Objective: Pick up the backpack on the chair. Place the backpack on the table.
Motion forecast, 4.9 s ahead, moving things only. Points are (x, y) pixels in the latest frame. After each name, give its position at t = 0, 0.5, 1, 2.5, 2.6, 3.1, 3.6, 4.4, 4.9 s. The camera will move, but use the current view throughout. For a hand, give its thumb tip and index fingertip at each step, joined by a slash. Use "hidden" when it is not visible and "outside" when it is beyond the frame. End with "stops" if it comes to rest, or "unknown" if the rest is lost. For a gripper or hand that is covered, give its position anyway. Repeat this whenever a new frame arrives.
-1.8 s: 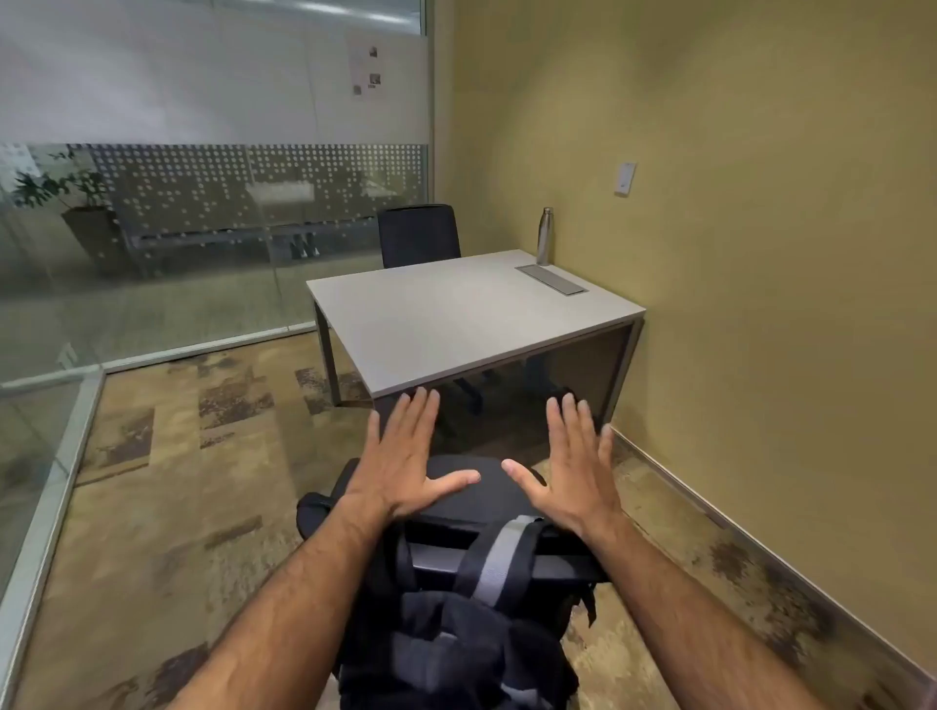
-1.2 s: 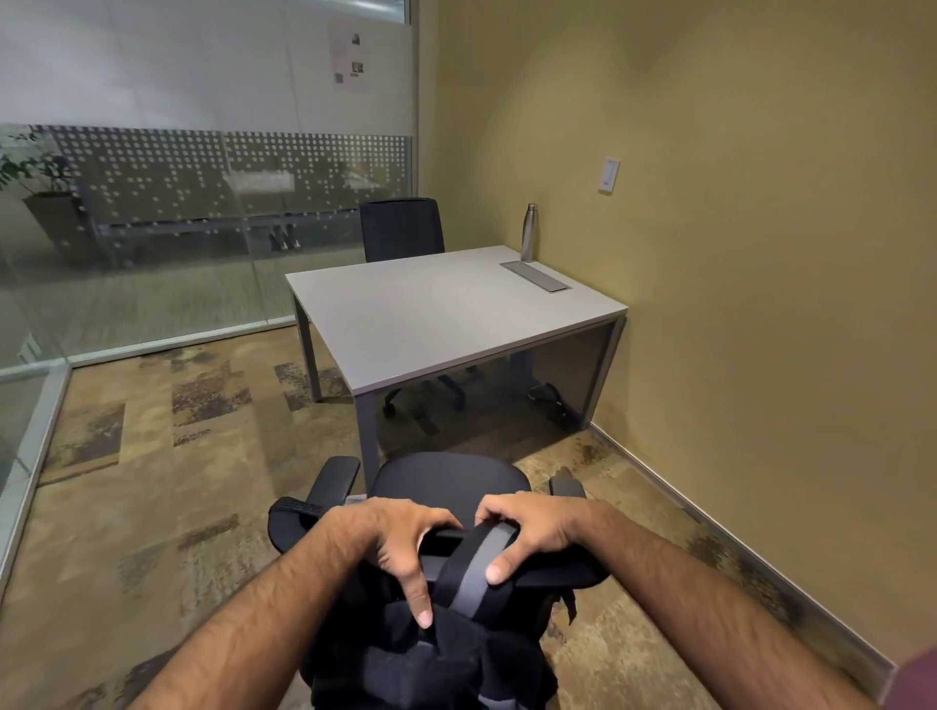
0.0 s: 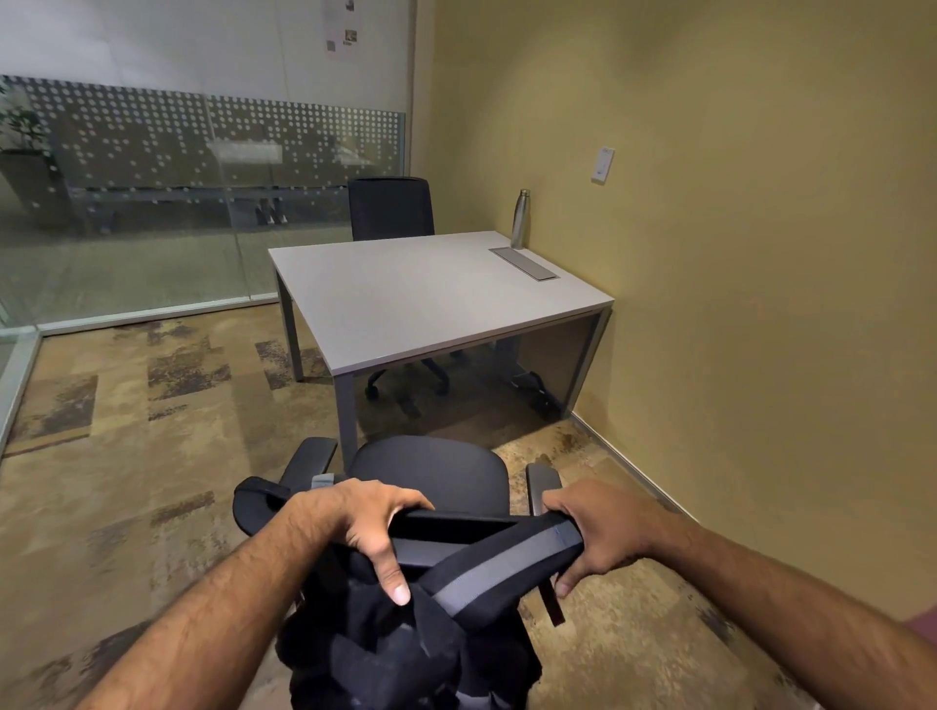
black backpack with gray straps: (410, 651) (399, 676) (347, 697) outside outside (808, 661) (823, 643) (849, 534) (850, 521)
left hand: (404, 602)/(440, 522) (446, 516)/(425, 517) (349, 484)/(280, 490) outside/(676, 697) outside/(766, 686) (860, 589)/(803, 576) (858, 518)/(856, 563) (889, 419)/(902, 438) (829, 428)/(797, 407)
right hand: (552, 592)/(564, 530) (592, 608)/(568, 576) (548, 617)/(512, 523) (689, 582)/(730, 588) (719, 571)/(781, 577) (819, 502)/(841, 491) outside (903, 553)/outside (929, 510)/outside

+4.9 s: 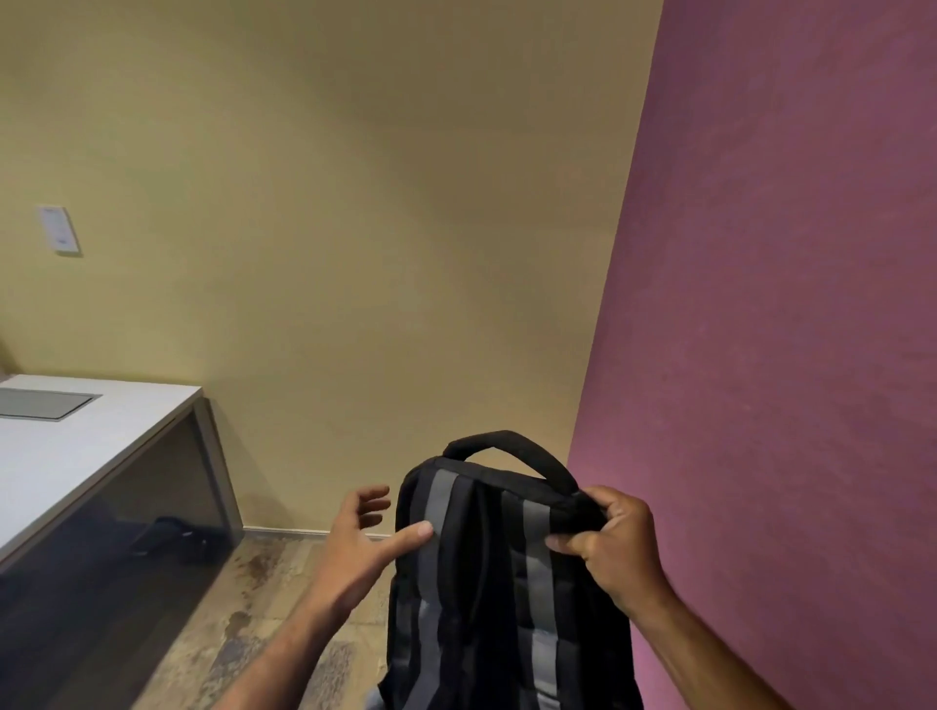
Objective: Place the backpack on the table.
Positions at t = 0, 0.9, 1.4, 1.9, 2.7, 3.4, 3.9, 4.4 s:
black backpack with gray straps: (505, 622) (419, 431) (288, 368) (195, 332) (75, 317) (81, 347) (84, 345) (85, 340)
left hand: (433, 533)/(401, 495) (382, 367)/(351, 363) (241, 296)/(207, 299) (151, 258)/(111, 264) (27, 237)/outside (39, 272)/(13, 266) (40, 277)/(11, 262) (79, 290)/(41, 278)
right hand: (543, 545)/(552, 506) (434, 355)/(439, 332) (292, 286)/(292, 272) (202, 259)/(197, 241) (79, 242)/(86, 226) (82, 276)/(85, 257) (80, 270)/(101, 251) (110, 283)/(123, 259)

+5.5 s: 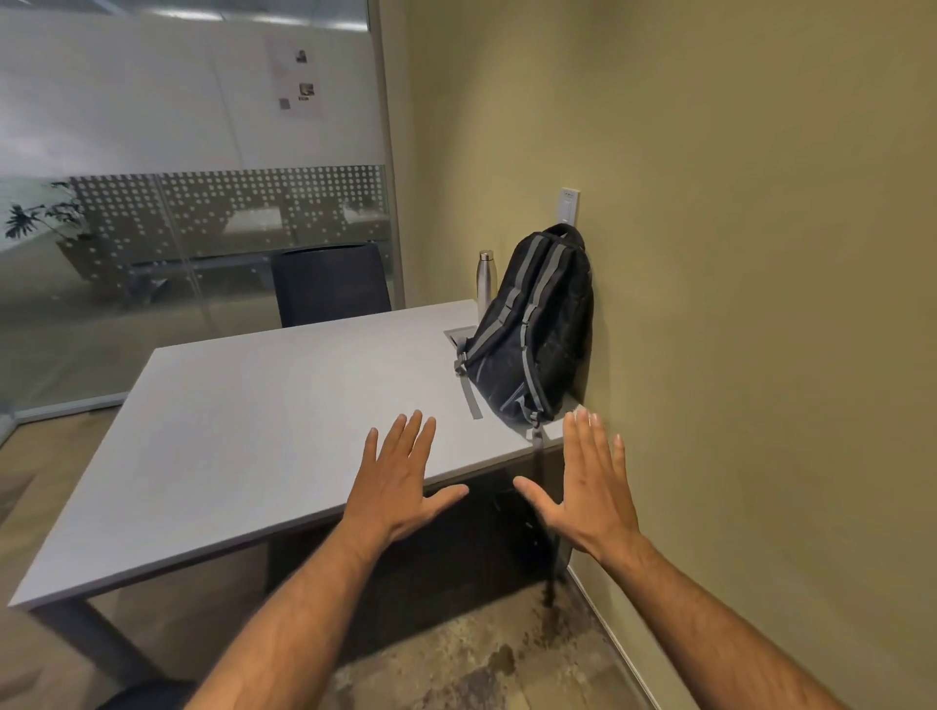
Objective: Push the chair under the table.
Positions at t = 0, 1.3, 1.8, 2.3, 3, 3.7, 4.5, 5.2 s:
black office chair with armrests: (146, 697) (146, 697) (146, 697) outside outside outside outside outside
left hand: (465, 484)/(429, 417) outside unknown
right hand: (520, 475)/(570, 414) outside unknown

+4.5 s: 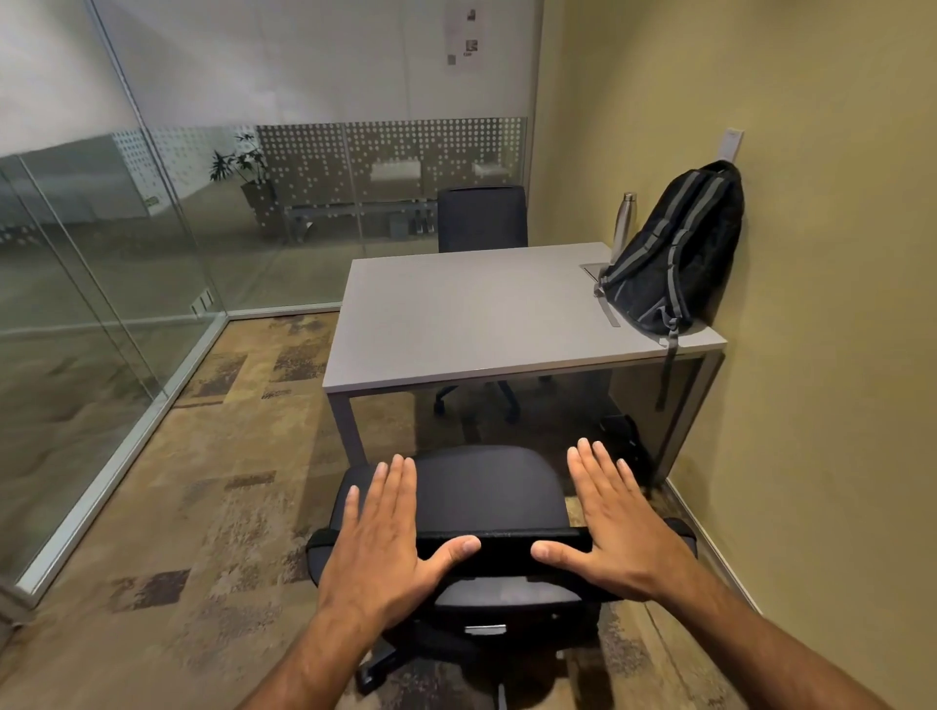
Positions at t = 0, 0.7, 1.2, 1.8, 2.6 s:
black office chair with armrests: (490, 564) (511, 507) (528, 471) (526, 438) (509, 415)
left hand: (473, 535)/(404, 451) (508, 445)/(442, 389) (525, 375)/(467, 343) (532, 327)/(479, 305) (521, 300)/(475, 281)
right hand: (534, 544)/(572, 441) (558, 451)/(590, 377) (567, 382)/(591, 326) (566, 333)/(581, 290) (555, 300)/(570, 267)

